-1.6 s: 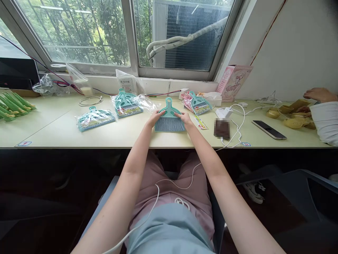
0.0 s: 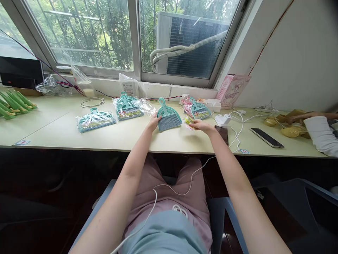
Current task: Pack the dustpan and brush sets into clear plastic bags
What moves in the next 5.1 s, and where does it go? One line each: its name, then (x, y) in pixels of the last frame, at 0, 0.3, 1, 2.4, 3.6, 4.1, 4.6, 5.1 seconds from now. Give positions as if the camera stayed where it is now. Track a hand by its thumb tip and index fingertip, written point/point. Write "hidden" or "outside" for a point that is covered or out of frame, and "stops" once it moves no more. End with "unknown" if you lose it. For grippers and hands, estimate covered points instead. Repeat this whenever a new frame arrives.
teal dustpan and brush set: (168, 117) (164, 117) (156, 110) (166, 111) (170, 111) (170, 111) (174, 110) (176, 110)
yellow printed label card: (190, 123) (180, 103) (178, 110) (171, 118) (175, 118) (175, 117) (179, 116) (180, 115)
clear plastic bag: (147, 107) (147, 107) (147, 107) (147, 107) (147, 107) (147, 107) (147, 107) (155, 114)
left hand: (164, 116)/(163, 112) (162, 116)/(160, 112) (156, 109)/(153, 106) (166, 121)/(164, 110) (168, 121)/(167, 111) (168, 121)/(166, 111) (162, 116)/(160, 112) (160, 120)/(162, 118)
right hand: (186, 125)/(188, 125) (173, 110)/(172, 110) (174, 114)/(172, 117) (171, 120)/(171, 125) (175, 118)/(175, 117) (172, 119)/(175, 117) (176, 117)/(179, 116) (178, 117)/(180, 116)

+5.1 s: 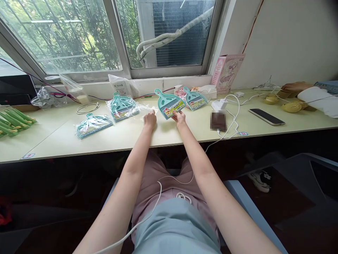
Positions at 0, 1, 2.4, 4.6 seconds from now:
teal dustpan and brush set: (170, 104) (169, 108) (176, 115) (170, 109)
yellow printed label card: (174, 108) (174, 110) (182, 117) (178, 113)
clear plastic bag: (146, 110) (149, 114) (155, 106) (158, 98)
left hand: (156, 116)/(157, 113) (152, 117)/(153, 116) (155, 110)/(157, 109) (151, 100)/(162, 101)
right hand: (172, 110)/(175, 109) (173, 113)/(175, 111) (180, 119)/(182, 117) (174, 117)/(177, 114)

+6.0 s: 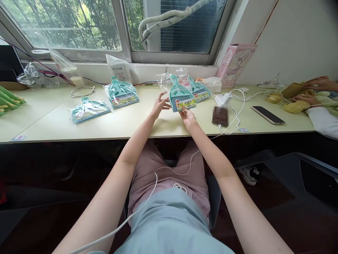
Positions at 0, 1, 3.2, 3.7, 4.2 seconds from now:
teal dustpan and brush set: (180, 96) (178, 96) (177, 100) (174, 99) (187, 95)
clear plastic bag: (172, 83) (168, 83) hidden hidden (182, 80)
left hand: (169, 98)/(167, 93) (171, 106)/(161, 90) unknown

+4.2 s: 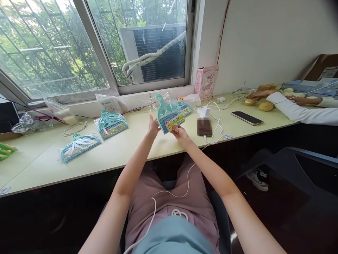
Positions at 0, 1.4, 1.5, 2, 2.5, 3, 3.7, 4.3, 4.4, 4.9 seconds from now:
teal dustpan and brush set: (169, 116) (176, 105) (174, 108) (172, 105) (170, 106) (166, 107) (168, 112) (164, 113) stops
yellow printed label card: (175, 123) (181, 116) (178, 118) (174, 118) (172, 118) (168, 119) (170, 121) (167, 122) stops
clear plastic bag: (161, 104) (171, 94) (169, 97) (169, 96) (167, 96) (163, 98) (163, 103) (161, 105) stops
left hand: (154, 110)/(164, 118) (174, 117)/(167, 110) (170, 117)/(166, 111) (165, 119)/(162, 112) (163, 118)/(161, 111) (159, 118)/(157, 115) (161, 119)/(159, 118) (161, 121)/(156, 119) stops
right hand: (171, 125)/(173, 123) (175, 119)/(178, 117) (174, 119)/(176, 117) (184, 111)/(182, 112) (182, 113)/(182, 113) (176, 119)/(180, 115) (178, 118)/(180, 118) (174, 120)/(176, 117) (172, 119)/(173, 117) (169, 118)/(170, 118)

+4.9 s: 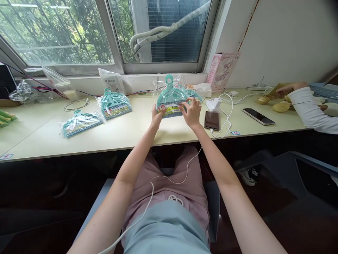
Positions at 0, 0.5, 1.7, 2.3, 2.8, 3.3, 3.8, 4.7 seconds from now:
teal dustpan and brush set: (172, 99) (172, 101) (174, 102) (172, 103) (171, 105) (171, 105) (169, 104) (162, 101)
clear plastic bag: (170, 88) (171, 92) (172, 93) (171, 94) (168, 97) (167, 97) (165, 97) (158, 93)
left hand: (167, 108)/(162, 105) (167, 109)/(163, 106) (168, 110)/(164, 107) (168, 111)/(165, 107) (167, 111)/(164, 110) (170, 111)/(165, 108) (169, 112)/(163, 107) (164, 112)/(155, 108)
right hand: (178, 104)/(178, 105) (180, 101)/(179, 106) (180, 116)/(175, 111) (173, 116)/(169, 112) (172, 114)/(169, 112) (173, 114)/(174, 110) (173, 115)/(172, 111) (168, 108)/(173, 112)

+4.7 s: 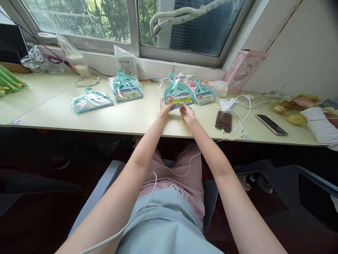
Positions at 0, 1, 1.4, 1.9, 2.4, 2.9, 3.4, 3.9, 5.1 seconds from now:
yellow printed label card: (180, 100) (180, 99) (183, 97) (186, 98) (186, 98) (183, 97) (184, 100) (187, 101) (185, 103)
clear plastic bag: (174, 83) (175, 83) (182, 81) (185, 82) (184, 82) (179, 82) (177, 84) (179, 86) (181, 85)
left hand: (177, 104)/(168, 98) (178, 103)/(169, 98) (179, 101)/(176, 98) (180, 103)/(178, 99) (181, 103)/(178, 99) (180, 102)/(174, 98) stops
right hand: (182, 101)/(186, 106) (183, 106)/(186, 105) (188, 97)/(188, 96) (187, 99)/(185, 104) (185, 102)/(186, 104) (189, 100)/(186, 100) (185, 99)/(187, 100) (187, 99)/(190, 101) (189, 102)/(188, 100)

